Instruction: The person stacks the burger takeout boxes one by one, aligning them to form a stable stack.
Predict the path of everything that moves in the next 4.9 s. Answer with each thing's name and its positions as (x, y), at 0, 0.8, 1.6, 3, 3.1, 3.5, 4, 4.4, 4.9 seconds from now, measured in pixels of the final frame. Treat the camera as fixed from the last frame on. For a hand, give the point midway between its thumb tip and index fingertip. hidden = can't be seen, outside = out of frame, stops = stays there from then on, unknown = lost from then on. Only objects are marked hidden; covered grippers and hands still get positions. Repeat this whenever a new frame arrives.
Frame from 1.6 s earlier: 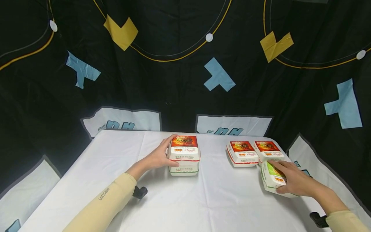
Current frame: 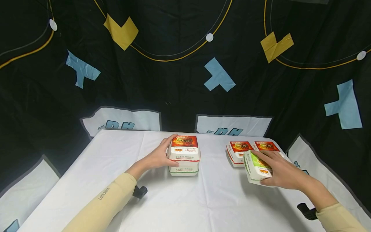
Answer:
green-topped burger box: (259, 168) (248, 158) (234, 150) (213, 137) (211, 136) (205, 136) (198, 135) (194, 134) (188, 134)
right hand: (249, 166) (240, 157) (228, 148) (206, 136) (205, 135) (199, 135) (192, 133) (187, 133) (181, 133)

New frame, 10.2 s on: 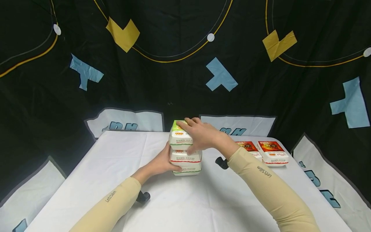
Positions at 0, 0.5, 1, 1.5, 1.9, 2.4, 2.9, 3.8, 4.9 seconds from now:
left hand: (177, 153) (177, 154) (176, 153) (178, 150) (178, 150) (178, 149) (177, 149) (175, 135) (176, 134)

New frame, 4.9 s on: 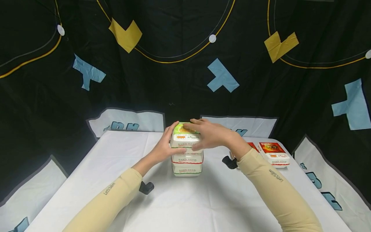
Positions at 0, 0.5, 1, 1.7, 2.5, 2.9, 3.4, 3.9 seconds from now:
right hand: (184, 137) (194, 132) (210, 133) (222, 139) (228, 147) (231, 151) (234, 155) (235, 155)

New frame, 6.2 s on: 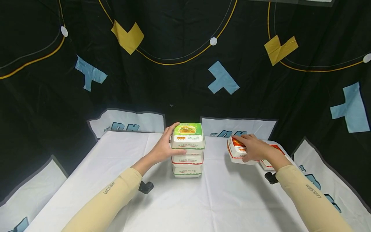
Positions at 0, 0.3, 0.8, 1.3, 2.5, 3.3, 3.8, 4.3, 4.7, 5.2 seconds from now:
red-topped burger box: (242, 150) (239, 147) (235, 142) (230, 135) (217, 123) (208, 119) (200, 119) (192, 120) (189, 121) (188, 123)
right hand: (232, 147) (229, 145) (226, 140) (222, 134) (211, 123) (202, 118) (194, 117) (185, 118) (181, 120) (180, 121)

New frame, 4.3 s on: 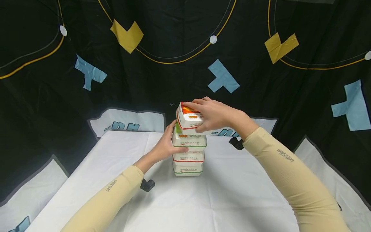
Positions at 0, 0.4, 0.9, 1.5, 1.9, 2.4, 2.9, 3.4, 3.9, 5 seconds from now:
left hand: (179, 133) (179, 133) (179, 133) (174, 120) stops
right hand: (185, 117) (181, 119) (180, 120) (179, 121) (179, 121) (184, 121) (198, 120) (212, 123) (224, 128) (243, 139)

